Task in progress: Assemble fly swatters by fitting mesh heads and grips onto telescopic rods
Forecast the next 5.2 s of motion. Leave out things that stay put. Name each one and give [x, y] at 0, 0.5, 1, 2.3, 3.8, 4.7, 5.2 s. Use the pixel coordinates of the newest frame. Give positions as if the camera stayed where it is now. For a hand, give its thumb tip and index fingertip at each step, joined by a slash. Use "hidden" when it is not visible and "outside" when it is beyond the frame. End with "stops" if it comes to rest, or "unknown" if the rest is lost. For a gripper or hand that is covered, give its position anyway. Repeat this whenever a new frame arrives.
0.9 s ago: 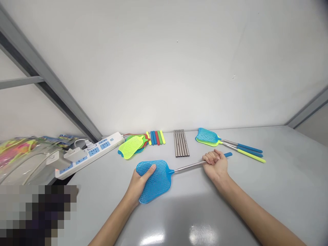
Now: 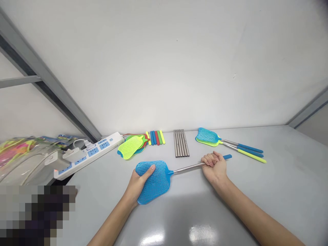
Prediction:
blue fly swatter: [170, 172] [171, 173] [172, 174] [175, 176] [178, 178] [181, 179] [181, 179]
left hand: [155, 166]/[157, 168] [156, 167]/[157, 168] [156, 167]/[158, 168] [159, 169]/[160, 172] [161, 172]/[163, 174] [163, 174]/[164, 177] [164, 173]/[165, 176]
right hand: [214, 151]/[218, 162] [214, 152]/[218, 162] [212, 154]/[216, 165] [210, 157]/[214, 168] [207, 157]/[211, 169] stops

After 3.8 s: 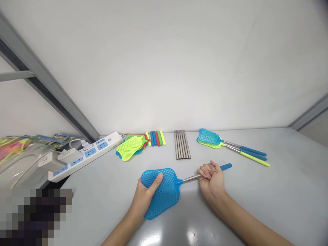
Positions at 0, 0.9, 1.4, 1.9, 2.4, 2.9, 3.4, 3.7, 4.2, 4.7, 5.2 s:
blue fly swatter: [179, 182] [182, 183] [183, 183] [185, 183] [185, 184] [184, 180] [171, 172] [171, 171] [171, 170] [171, 171] [175, 171]
left hand: [162, 175]/[164, 178] [164, 177]/[165, 180] [165, 177]/[166, 180] [167, 178]/[167, 181] [167, 179]/[167, 181] [166, 175]/[168, 176] [150, 166]/[156, 166] [149, 166]/[156, 165] [148, 165]/[155, 164] [148, 165]/[156, 164] [155, 168]/[161, 168]
right hand: [210, 160]/[214, 172] [209, 162]/[213, 173] [209, 162]/[213, 174] [207, 163]/[211, 174] [210, 161]/[212, 173] [207, 159]/[211, 170] [200, 154]/[192, 163] [196, 153]/[189, 164] [198, 155]/[188, 161] [194, 158]/[187, 163] [185, 167]/[181, 169]

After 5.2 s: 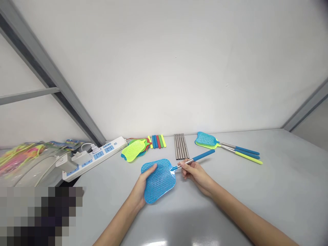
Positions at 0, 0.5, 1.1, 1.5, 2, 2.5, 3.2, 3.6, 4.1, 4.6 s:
blue fly swatter: [174, 168] [178, 168] [177, 168] [177, 168] [188, 156] [217, 144] [223, 139] [217, 143] stops
left hand: [157, 166]/[162, 167] [161, 168]/[164, 166] [160, 167]/[163, 164] [161, 167]/[164, 163] [159, 167]/[166, 168] [157, 167]/[166, 168] [158, 168]/[165, 170] [158, 168]/[166, 170] [146, 162]/[146, 156] [134, 160]/[135, 155]
right hand: [182, 164]/[180, 167] [185, 161]/[182, 166] [183, 162]/[181, 168] [180, 168]/[181, 167] [192, 153]/[192, 160] [218, 143]/[220, 144] [225, 140]/[225, 139] [224, 147]/[224, 144] [211, 145]/[203, 147] [198, 153]/[189, 156]

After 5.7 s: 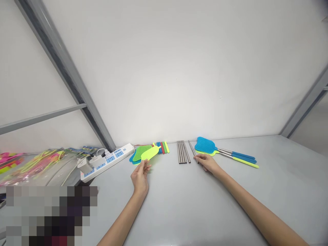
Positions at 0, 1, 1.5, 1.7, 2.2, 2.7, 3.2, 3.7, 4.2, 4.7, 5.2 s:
neon yellow mesh swatter head: [150, 154] [158, 160] [161, 154] [165, 152] [163, 147] [156, 148] [158, 150] [159, 150] [159, 150] [156, 150] [169, 149]
metal telescopic rod: [193, 151] [211, 167] [200, 177] [198, 159] [190, 153] [181, 157] [182, 158] [184, 157] [186, 156] [180, 162] [179, 168]
left hand: [145, 162]/[147, 160] [148, 163]/[149, 165] [155, 158]/[149, 155] [158, 156]/[158, 153] [160, 155]/[160, 150] [156, 156]/[156, 150] [158, 157]/[158, 152] [159, 157]/[159, 153] [160, 156]/[159, 152] [161, 156]/[161, 152] [169, 161]/[172, 163]
right hand: [196, 157]/[194, 158] [227, 171]/[224, 170] [210, 187]/[207, 185] [200, 178]/[197, 170] [193, 166]/[189, 160] [194, 164]/[188, 165] [196, 165]/[191, 165] [196, 164]/[191, 166] [198, 162]/[193, 164] [194, 167]/[189, 170] [192, 172]/[186, 172]

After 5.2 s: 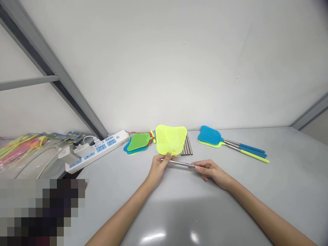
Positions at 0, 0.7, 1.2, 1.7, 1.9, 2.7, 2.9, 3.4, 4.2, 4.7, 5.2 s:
neon yellow mesh swatter head: [170, 140] [150, 141] [151, 138] [143, 136] [143, 137] [146, 140] [146, 140] [147, 142] [143, 146] [154, 149] [162, 155]
metal telescopic rod: [181, 163] [183, 158] [184, 157] [181, 159] [181, 159] [182, 160] [182, 160] [184, 161] [184, 164] [193, 159] [203, 152]
left hand: [170, 154]/[173, 156] [161, 149]/[162, 143] [162, 149]/[167, 145] [159, 147]/[163, 141] [159, 147]/[164, 141] [162, 149]/[167, 144] [163, 150]/[167, 144] [164, 152]/[168, 147] [154, 148]/[164, 143] [142, 139]/[150, 137] [156, 146]/[161, 144]
right hand: [197, 168]/[190, 167] [199, 163]/[192, 164] [200, 162]/[193, 163] [196, 165]/[190, 168] [196, 165]/[190, 169] [197, 164]/[191, 170] [197, 164]/[191, 170] [197, 164]/[192, 170] [197, 164]/[191, 175] [206, 159]/[199, 163] [222, 147]/[212, 147]

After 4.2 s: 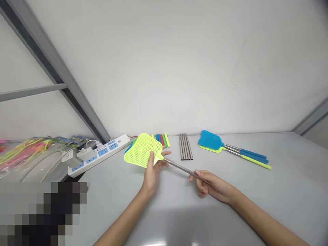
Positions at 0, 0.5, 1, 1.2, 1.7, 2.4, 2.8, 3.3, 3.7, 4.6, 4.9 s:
neon yellow mesh swatter head: [144, 151] [155, 154] [162, 160] [163, 159] [163, 158] [169, 153] [167, 165] [170, 176] [171, 179] stops
metal telescopic rod: [184, 169] [193, 164] [203, 157] [204, 160] [209, 161] [214, 156] [212, 161] [214, 166] stops
left hand: [154, 153]/[165, 148] [143, 144]/[151, 142] [157, 151]/[162, 149] [157, 151]/[161, 148] [155, 152]/[159, 150] [160, 159]/[165, 155] [163, 160]/[168, 157] [174, 164]/[177, 163] [176, 166]/[177, 166] [175, 169]/[178, 171] [175, 168]/[179, 171]
right hand: [197, 170]/[191, 181] [206, 165]/[199, 168] [222, 153]/[212, 152] [218, 153]/[210, 154] [215, 155]/[206, 154] [220, 151]/[210, 152] [217, 155]/[209, 158] [212, 161]/[216, 179] [210, 162]/[214, 179] [209, 165]/[214, 181] [209, 162]/[212, 180]

